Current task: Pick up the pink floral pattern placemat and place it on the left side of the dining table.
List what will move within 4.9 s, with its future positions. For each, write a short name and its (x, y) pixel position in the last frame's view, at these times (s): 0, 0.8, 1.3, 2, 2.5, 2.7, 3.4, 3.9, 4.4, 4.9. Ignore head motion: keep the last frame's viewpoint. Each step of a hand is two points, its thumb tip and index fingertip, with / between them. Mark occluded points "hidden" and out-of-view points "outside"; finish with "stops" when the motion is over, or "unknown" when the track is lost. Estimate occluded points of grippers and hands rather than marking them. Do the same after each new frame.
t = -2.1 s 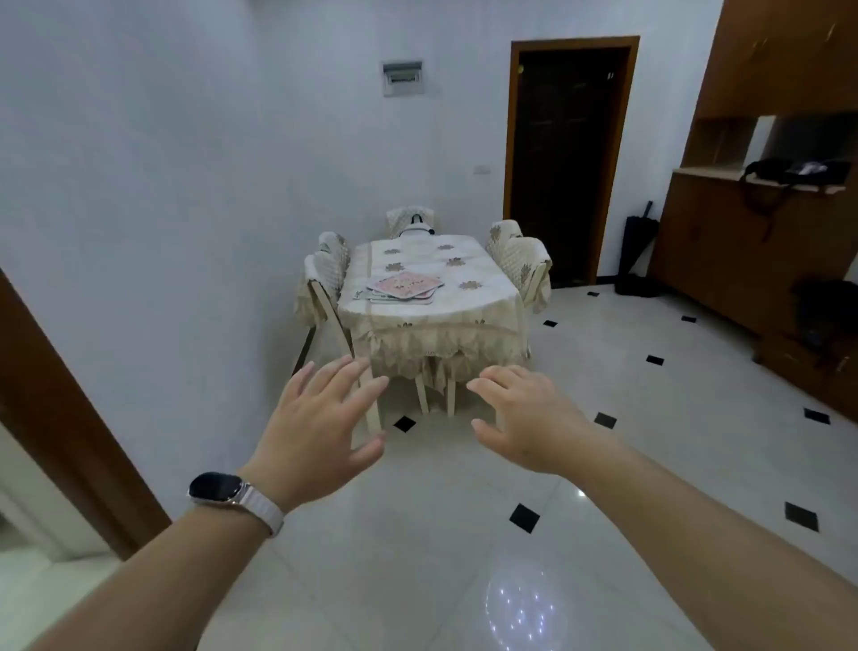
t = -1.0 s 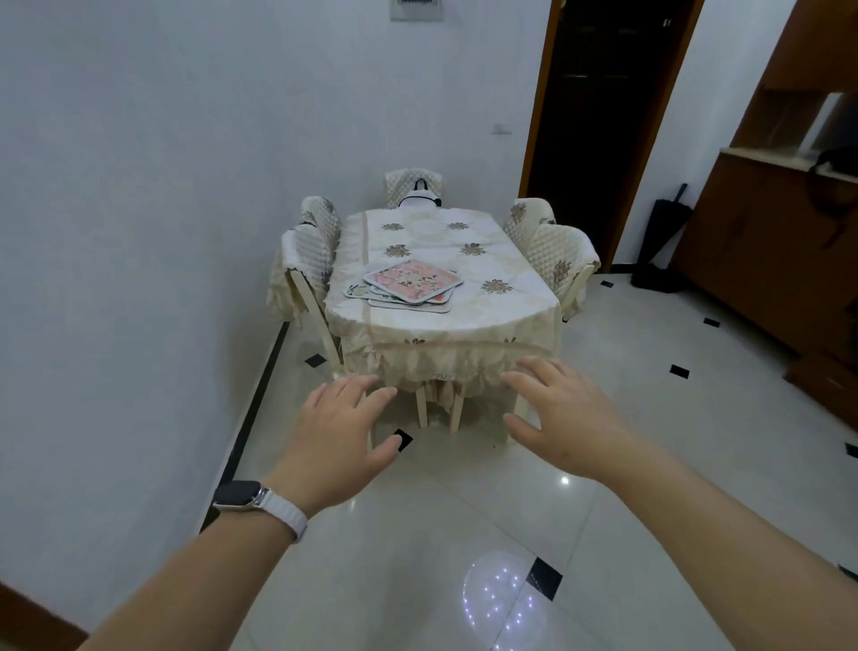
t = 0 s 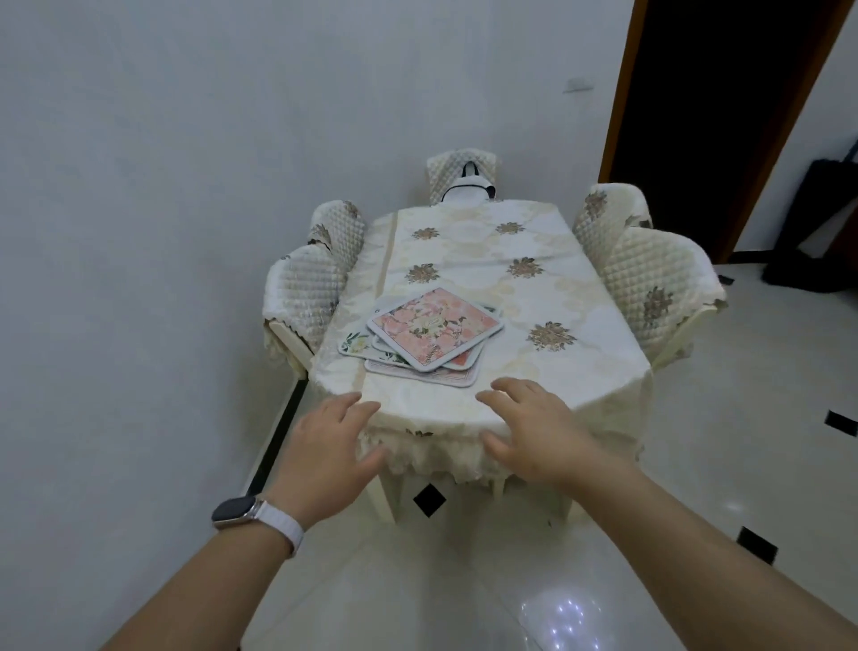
pink floral placemat: (434, 326) (434, 326) (434, 326) (435, 326) (444, 331) (447, 332) (456, 323) (528, 321) (697, 351) (844, 371)
left hand: (383, 447)/(376, 407) (403, 341)/(401, 324) (406, 308)/(403, 298) (400, 328)/(388, 330) (402, 336)/(403, 335) (404, 332)/(403, 332) (404, 315)/(403, 311) (475, 301)/(473, 298) (635, 317)/(635, 320) (771, 325)/(769, 324)
right hand: (481, 427)/(476, 389) (472, 330)/(474, 319) (464, 299)/(466, 293) (472, 297)/(473, 298) (486, 311)/(488, 311) (491, 316)/(492, 316) (502, 319)/(503, 315) (580, 330)/(582, 326) (782, 375)/(787, 368) outside

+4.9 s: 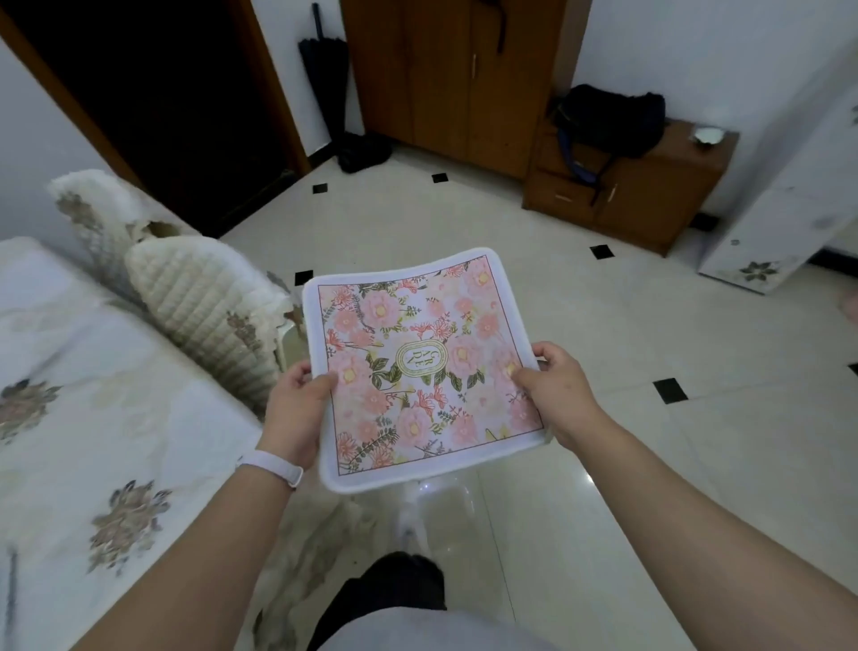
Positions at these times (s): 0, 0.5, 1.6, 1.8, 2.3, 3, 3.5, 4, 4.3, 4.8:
pink floral placemat: (424, 366) (422, 236) (352, 105) (326, 104) (214, 108) (104, 108) (41, 92) outside outside outside
left hand: (334, 374)/(334, 367) (356, 247)/(355, 242) (306, 134)/(305, 133) (281, 131)/(278, 130) (181, 143)/(177, 143) (82, 146)/(74, 146) (25, 123)/(15, 120) outside outside outside
right hand: (511, 369)/(512, 359) (492, 240)/(492, 233) (397, 95)/(396, 92) (366, 92)/(366, 89) (253, 86)/(247, 84) (142, 87)/(135, 83) (77, 83)/(69, 78) outside outside outside

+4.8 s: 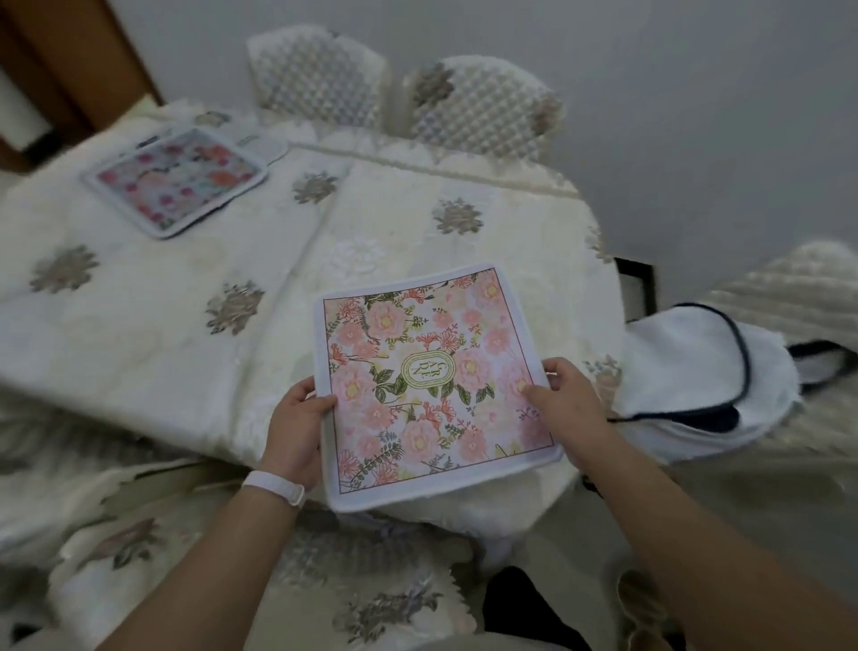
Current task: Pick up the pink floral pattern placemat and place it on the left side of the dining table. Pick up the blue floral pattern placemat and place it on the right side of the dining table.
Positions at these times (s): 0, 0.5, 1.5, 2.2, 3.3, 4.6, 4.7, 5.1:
pink floral placemat: (430, 377) (379, 380) (369, 410) (370, 407) stops
left hand: (332, 399)/(335, 380) (312, 444)/(308, 428) (355, 495)/(333, 488) (444, 488)/(372, 493) (263, 613)/(232, 583) outside outside outside
right hand: (524, 384)/(526, 373) (455, 336)/(453, 327) (434, 349)/(420, 336) (470, 389)/(443, 355) (329, 469)/(305, 452) outside outside outside

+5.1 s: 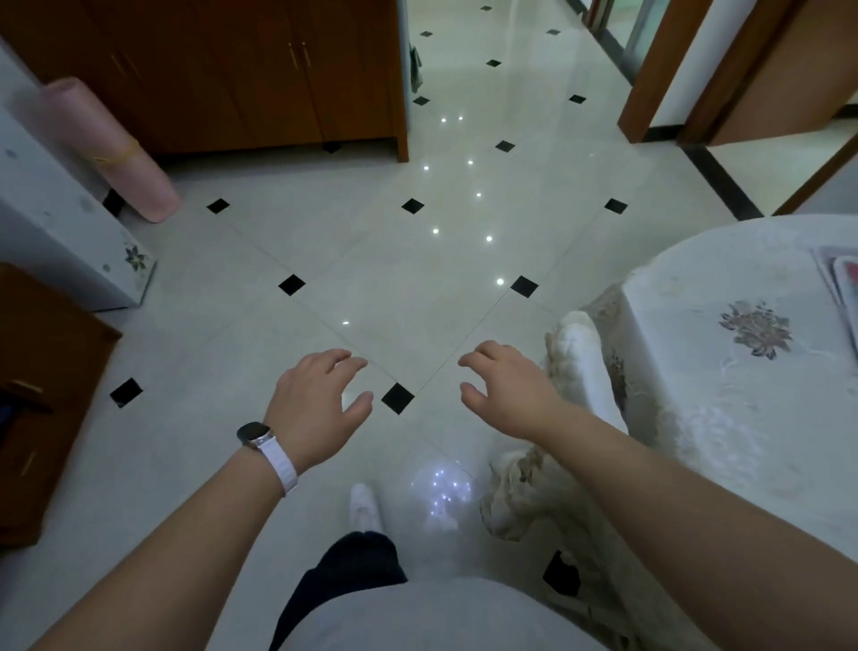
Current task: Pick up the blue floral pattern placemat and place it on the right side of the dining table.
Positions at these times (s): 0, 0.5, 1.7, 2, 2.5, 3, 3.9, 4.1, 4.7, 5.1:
left hand: (366, 394)/(359, 368) (352, 234)/(356, 230) (550, 90)/(553, 93) (602, 81)/(608, 84) (675, 45)/(686, 52) (770, 68)/(788, 73) outside outside outside outside
right hand: (464, 381)/(462, 359) (418, 243)/(424, 231) (593, 112)/(603, 111) (641, 103)/(655, 104) (705, 52)/(724, 67) (792, 88)/(807, 112) outside outside outside outside

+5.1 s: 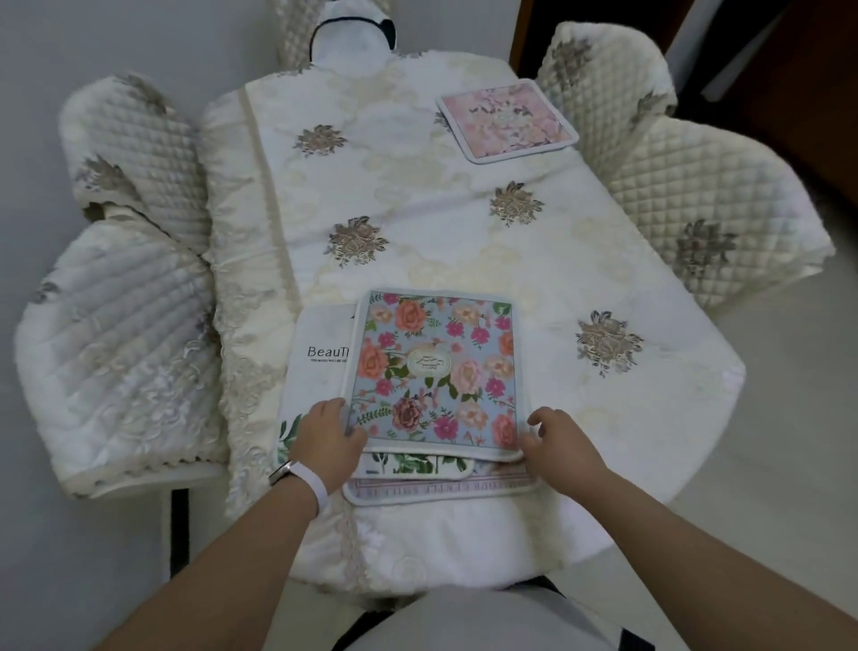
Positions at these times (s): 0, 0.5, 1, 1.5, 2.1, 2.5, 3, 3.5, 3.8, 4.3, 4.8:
blue floral placemat: (432, 366) (435, 367) (436, 365) (448, 396) (576, 470) (786, 536) outside outside outside outside outside
left hand: (356, 430)/(345, 419) (372, 357)/(355, 357) (368, 363)/(364, 363) (372, 382)/(370, 376) (486, 432)/(485, 421) (691, 479)/(692, 463) outside outside outside outside outside
right hand: (522, 430)/(528, 427) (525, 376)/(526, 378) (518, 377)/(519, 369) (539, 424)/(538, 410) (703, 568)/(706, 545) outside outside outside outside outside outside

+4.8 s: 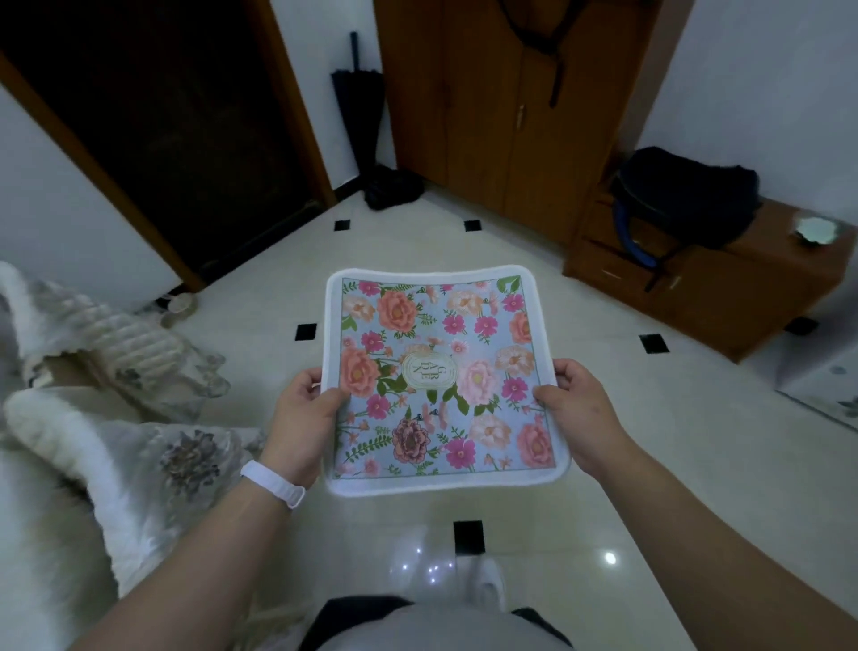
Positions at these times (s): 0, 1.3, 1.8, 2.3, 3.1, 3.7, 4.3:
blue floral placemat: (436, 376) (204, 199) (154, 147) (95, 156) outside outside outside
left hand: (350, 389)/(344, 378) (149, 231)/(146, 230) (109, 175)/(105, 171) (52, 183)/(49, 182) outside outside outside
right hand: (539, 389)/(534, 377) (267, 181)/(261, 176) (209, 132)/(199, 126) (150, 138)/(141, 134) outside outside outside

